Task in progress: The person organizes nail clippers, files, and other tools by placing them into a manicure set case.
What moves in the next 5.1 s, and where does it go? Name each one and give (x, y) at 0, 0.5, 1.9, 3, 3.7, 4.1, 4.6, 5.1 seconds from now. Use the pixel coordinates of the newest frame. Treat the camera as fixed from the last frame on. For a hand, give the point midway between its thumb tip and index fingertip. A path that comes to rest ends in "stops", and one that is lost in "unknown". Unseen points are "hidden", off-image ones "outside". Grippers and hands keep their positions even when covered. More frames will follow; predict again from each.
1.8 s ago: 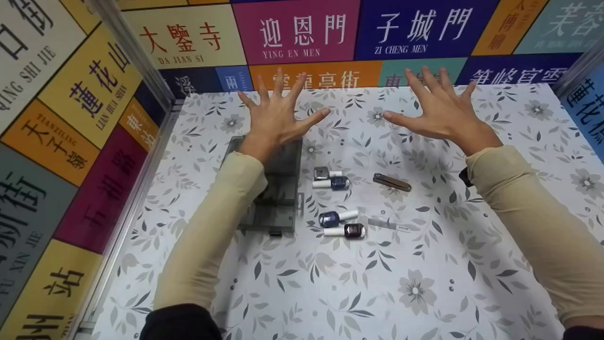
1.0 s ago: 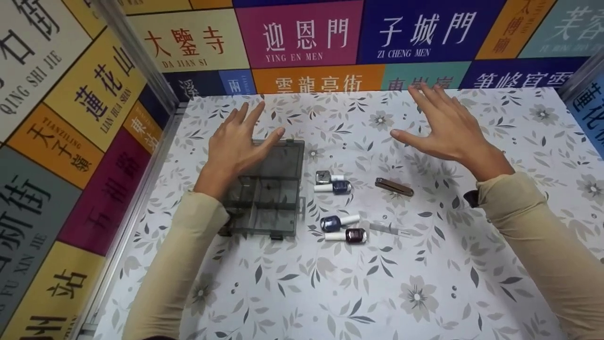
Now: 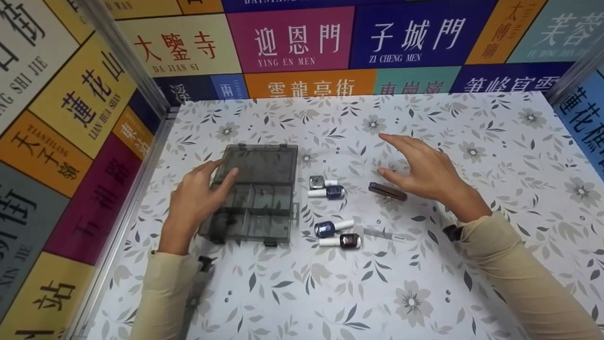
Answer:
silver nail polish bottle with white cap: (321, 182) (321, 182) (320, 181) (319, 177) (289, 181) (284, 187) (276, 193) (280, 197)
left hand: (237, 161) (227, 173) (223, 179) (228, 180) stops
right hand: (384, 149) (363, 168) (330, 178) (324, 173) (293, 179) (288, 185) (282, 185) (303, 173)

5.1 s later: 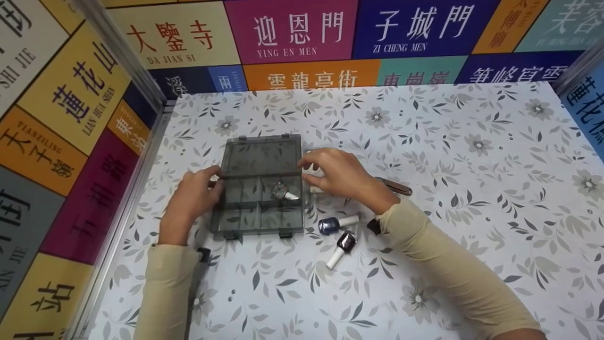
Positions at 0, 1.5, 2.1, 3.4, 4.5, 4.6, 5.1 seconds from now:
dark navy nail polish bottle with white cap: (318, 190) (332, 182) (310, 170) (286, 182) (284, 188) stops
right hand: (306, 169) (341, 183) (321, 170) (296, 179) (320, 181) (322, 185) (328, 202)

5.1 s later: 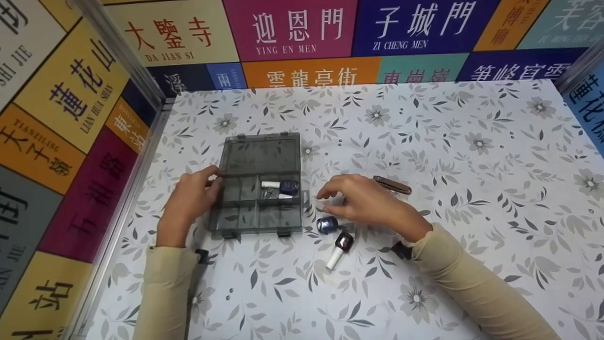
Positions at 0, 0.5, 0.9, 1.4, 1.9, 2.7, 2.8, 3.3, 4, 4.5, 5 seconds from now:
blue nail polish bottle with white cap: (328, 224) (328, 225) (332, 224) (332, 224) (331, 223) (320, 213) (317, 212) (316, 210) (290, 210) (280, 206) (280, 211)
right hand: (327, 201) (332, 215) (333, 221) (332, 223) (330, 221) (317, 211) (315, 211) (312, 209) (290, 208) (281, 204) (282, 206)

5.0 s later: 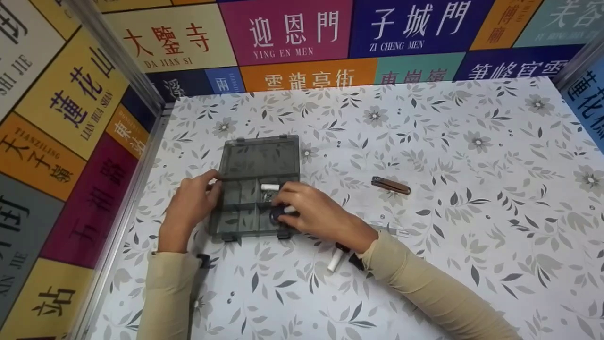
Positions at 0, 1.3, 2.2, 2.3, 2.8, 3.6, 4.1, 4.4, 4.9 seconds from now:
dark red nail polish bottle with white cap: (339, 253) (339, 253) (339, 253) (339, 253) (339, 253) (341, 250) (340, 248) (340, 248) (333, 241)
right hand: (281, 208) (302, 204) (331, 216) (334, 219) (344, 234) (348, 241) (349, 242) (349, 243) (345, 237)

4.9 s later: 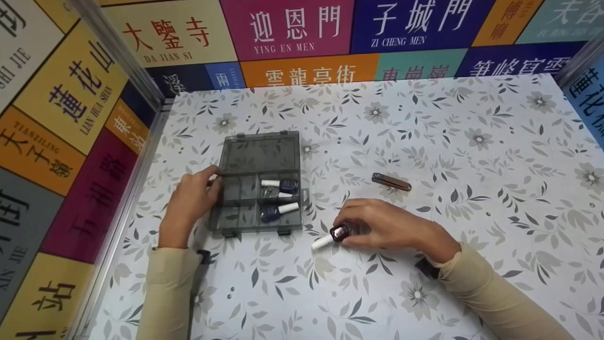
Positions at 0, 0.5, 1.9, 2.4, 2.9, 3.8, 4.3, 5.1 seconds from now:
dark red nail polish bottle with white cap: (333, 237) (327, 226) (302, 216) (285, 208) (282, 214) (282, 220) stops
right hand: (345, 233) (339, 223) (313, 212) (298, 205) (292, 209) (311, 204) (342, 189) (384, 180)

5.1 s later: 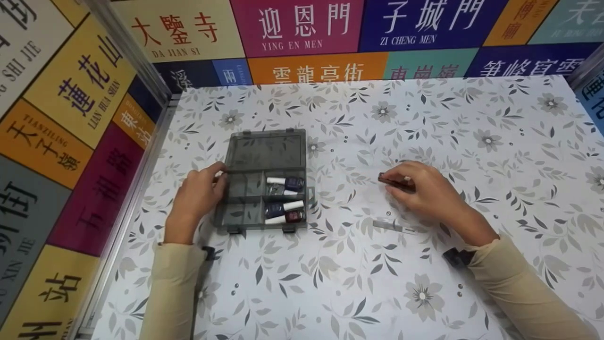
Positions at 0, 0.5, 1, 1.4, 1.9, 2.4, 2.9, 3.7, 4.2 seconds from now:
bronze metal nail clipper: (396, 182) (398, 181) (398, 182) (397, 182) (394, 181) (385, 178) (367, 177) (335, 181) (316, 182)
right hand: (391, 180) (398, 176) (402, 179) (403, 180) (401, 178) (393, 176) (375, 175) (345, 177) (325, 180)

